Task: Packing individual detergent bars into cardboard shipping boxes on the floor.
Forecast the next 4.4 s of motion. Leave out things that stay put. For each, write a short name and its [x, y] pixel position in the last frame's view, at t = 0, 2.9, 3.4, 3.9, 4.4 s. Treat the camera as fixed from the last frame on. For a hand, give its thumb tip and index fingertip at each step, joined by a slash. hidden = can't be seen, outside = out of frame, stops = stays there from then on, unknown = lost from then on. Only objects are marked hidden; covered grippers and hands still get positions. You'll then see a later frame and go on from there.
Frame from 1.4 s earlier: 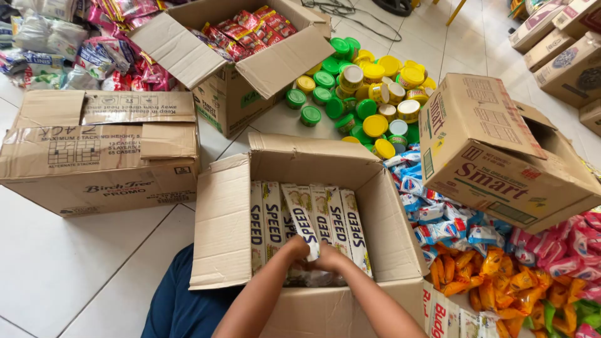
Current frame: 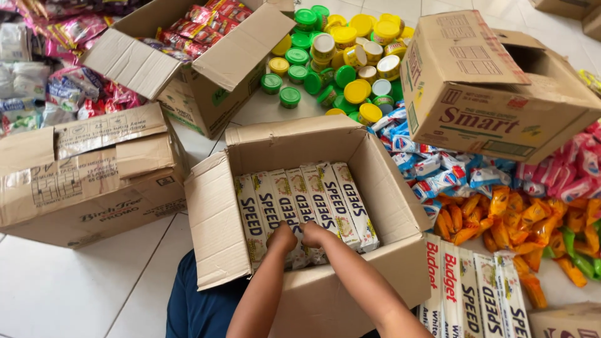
white Speed detergent bar: [513, 300] [478, 294] [391, 222] [336, 207] [316, 213]
left hand: [291, 238]/[283, 227] outside/[474, 320] [399, 254]/[390, 243] [354, 229]/[351, 229] [331, 239]/[327, 240]
right hand: [307, 240]/[300, 228] outside/[470, 333] [412, 272]/[402, 251] [361, 240]/[358, 233] [338, 246]/[334, 241]

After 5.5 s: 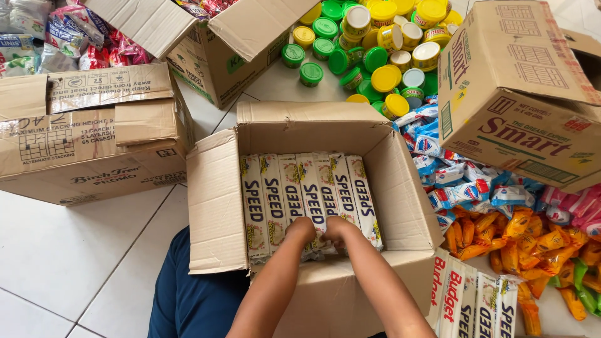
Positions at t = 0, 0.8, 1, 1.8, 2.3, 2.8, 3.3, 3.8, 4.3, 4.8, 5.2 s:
white Speed detergent bar: [507, 313] [507, 313] [507, 313] [507, 313] [507, 313] [503, 320] [493, 316] [496, 327] [493, 304] [398, 224] [341, 194]
left hand: [309, 234]/[308, 229] [304, 234]/[303, 231] [305, 231]/[303, 230] [329, 213]/[333, 207] outside/[496, 336] outside outside outside outside [427, 277]/[415, 266] [362, 228]/[361, 230]
right hand: [322, 243]/[329, 239] [324, 232]/[325, 232] [321, 231]/[323, 226] [369, 244]/[367, 227] outside outside outside outside outside [448, 269]/[435, 273] [371, 218]/[370, 223]

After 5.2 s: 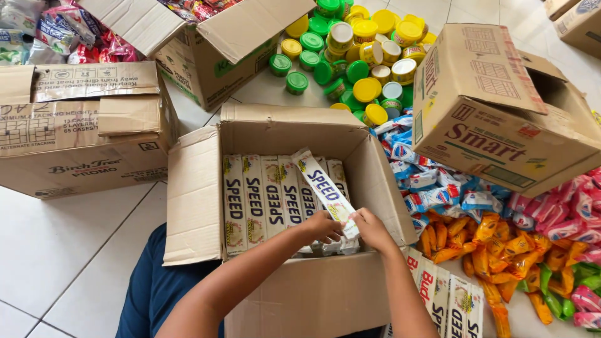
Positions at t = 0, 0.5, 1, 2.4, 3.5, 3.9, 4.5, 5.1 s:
white Speed detergent bar: [326, 192] [321, 199] [312, 201] stops
white Speed detergent bar: [457, 314] [457, 314] [457, 314] [457, 314] [457, 314] [457, 314] [455, 323] [448, 337]
left hand: [345, 224]/[344, 227] [327, 226]/[326, 225] [313, 234]/[306, 228] [306, 235]/[305, 231] [434, 295]/[438, 281] outside outside outside
right hand: [354, 214]/[352, 219] [333, 222]/[335, 227] [321, 232]/[321, 233] [323, 234]/[324, 225] [444, 321]/[447, 313] outside outside outside

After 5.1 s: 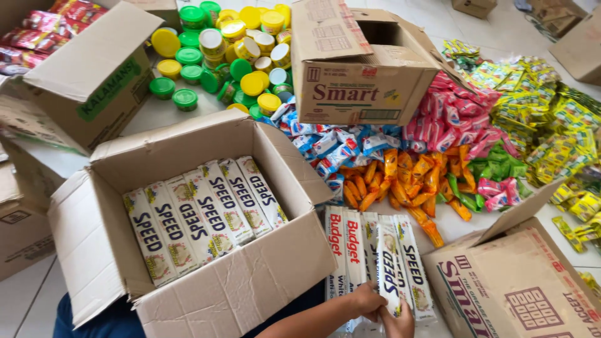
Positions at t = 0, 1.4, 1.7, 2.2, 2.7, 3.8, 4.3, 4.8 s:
white Speed detergent bar: [389, 268] [255, 186] [256, 185] [253, 187] [255, 190] stops
left hand: [387, 300]/[384, 292] [270, 206]/[272, 212] [265, 210]/[268, 210] [266, 216]/[270, 216] [269, 217]/[272, 219] [264, 216]/[268, 211] [264, 217]/[266, 213] [264, 192]/[266, 181]
right hand: [380, 302]/[391, 293] [256, 210]/[268, 200] [256, 212]/[267, 204] [254, 216]/[265, 208] [263, 213]/[271, 201] [264, 228]/[270, 200] [268, 225]/[267, 200] [273, 197]/[273, 183]

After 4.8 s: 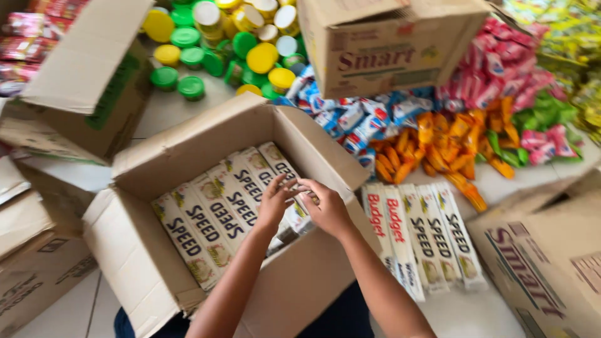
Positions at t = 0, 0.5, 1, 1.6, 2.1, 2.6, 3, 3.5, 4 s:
white Speed detergent bar: [458, 235] [458, 235] [451, 229] [449, 230] [454, 228] [453, 249] [415, 228] [326, 191] [296, 177]
left hand: [288, 188]/[288, 176] [424, 255]/[427, 244] [443, 277]/[434, 265] [441, 275]/[433, 268] [441, 274]/[434, 263] [450, 264]/[442, 256] [424, 249]/[421, 242] [327, 195]/[329, 195] [299, 181]/[302, 188]
right hand: [303, 198]/[300, 182] [454, 260]/[450, 253] [465, 265]/[486, 261] [459, 261]/[476, 261] [464, 254]/[466, 250] [474, 283]/[461, 274] [447, 261]/[434, 252] [353, 207]/[342, 203] [307, 185]/[305, 187]

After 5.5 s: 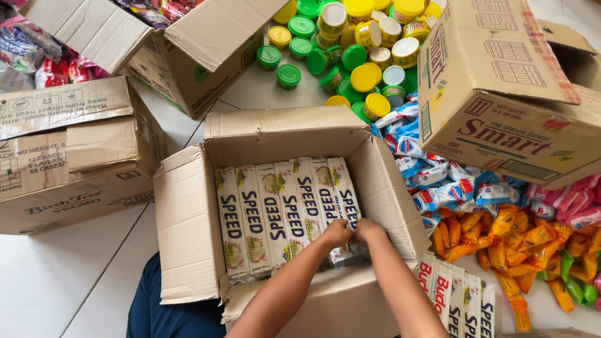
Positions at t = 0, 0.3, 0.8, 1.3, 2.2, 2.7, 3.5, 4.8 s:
white Speed detergent bar: [471, 313] [471, 313] [471, 313] [471, 313] [471, 313] [468, 327] [473, 332] [263, 214]
left hand: [352, 231]/[351, 228] [351, 231]/[350, 220] [343, 210]/[344, 211] [352, 212]/[354, 210] outside outside outside [287, 241]/[286, 234]
right hand: [349, 245]/[359, 235] [355, 232]/[362, 221] [350, 235]/[359, 228] [378, 277]/[379, 260] outside outside outside [298, 239]/[292, 229]

